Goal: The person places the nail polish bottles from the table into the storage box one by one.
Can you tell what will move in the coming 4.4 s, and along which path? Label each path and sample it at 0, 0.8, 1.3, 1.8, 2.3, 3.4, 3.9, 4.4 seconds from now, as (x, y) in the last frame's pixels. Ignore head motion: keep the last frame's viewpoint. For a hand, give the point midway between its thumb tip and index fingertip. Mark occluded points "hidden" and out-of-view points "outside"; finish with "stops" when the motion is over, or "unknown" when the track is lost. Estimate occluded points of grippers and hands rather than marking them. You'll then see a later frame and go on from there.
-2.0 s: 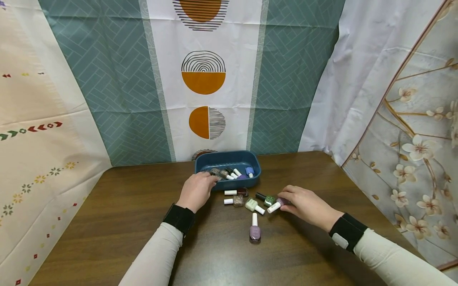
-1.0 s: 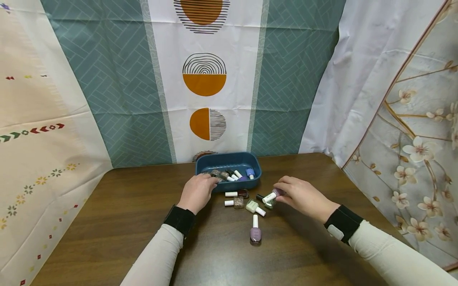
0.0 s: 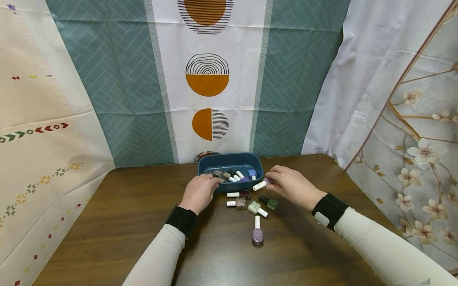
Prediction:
purple nail polish bottle with white cap: (263, 184) (255, 174) (250, 170) (243, 167) (240, 164) (240, 169) stops
right hand: (264, 184) (258, 175) (253, 171) (246, 170) (244, 171) (243, 176) stops

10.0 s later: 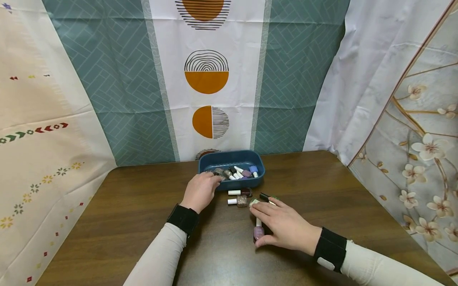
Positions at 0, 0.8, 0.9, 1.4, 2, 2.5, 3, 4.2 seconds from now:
large lilac nail polish bottle with white cap: (258, 230) (258, 233) (258, 233) (259, 235) (258, 234) (257, 233) (257, 227) (256, 198)
right hand: (250, 227) (252, 236) (253, 237) (258, 236) (260, 233) (261, 232) (261, 227) (260, 200)

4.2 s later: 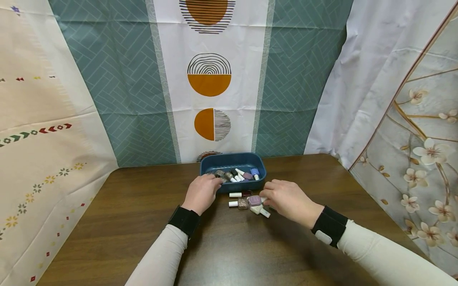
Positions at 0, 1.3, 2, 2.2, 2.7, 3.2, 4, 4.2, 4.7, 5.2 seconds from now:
large lilac nail polish bottle with white cap: (258, 200) (253, 172) (246, 165) (245, 164) (246, 164) (244, 165) (243, 168) stops
right hand: (262, 202) (257, 175) (250, 169) (249, 168) (250, 168) (248, 169) (242, 172) (243, 173) (246, 174) (241, 166)

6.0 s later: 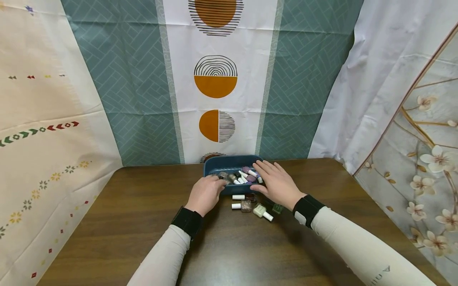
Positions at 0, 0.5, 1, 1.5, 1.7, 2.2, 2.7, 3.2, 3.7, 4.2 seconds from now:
right hand: (251, 176) (255, 184) (257, 191) (262, 196) (264, 198) (268, 203) (271, 204) (273, 206) stops

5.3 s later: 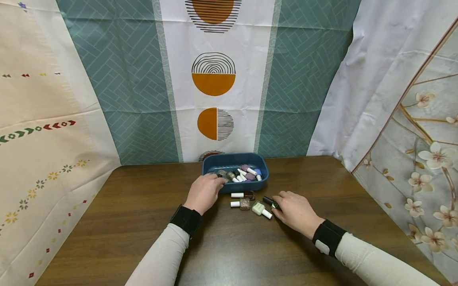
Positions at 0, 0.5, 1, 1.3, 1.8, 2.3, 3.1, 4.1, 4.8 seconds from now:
dark green nail polish bottle with black cap: (272, 203) (272, 202) (272, 200) (273, 199) (273, 195) (271, 187) (263, 175) (254, 166) (250, 163)
right hand: (272, 206) (272, 205) (273, 204) (273, 203) (273, 197) (271, 188) (264, 177) (255, 171) (254, 169)

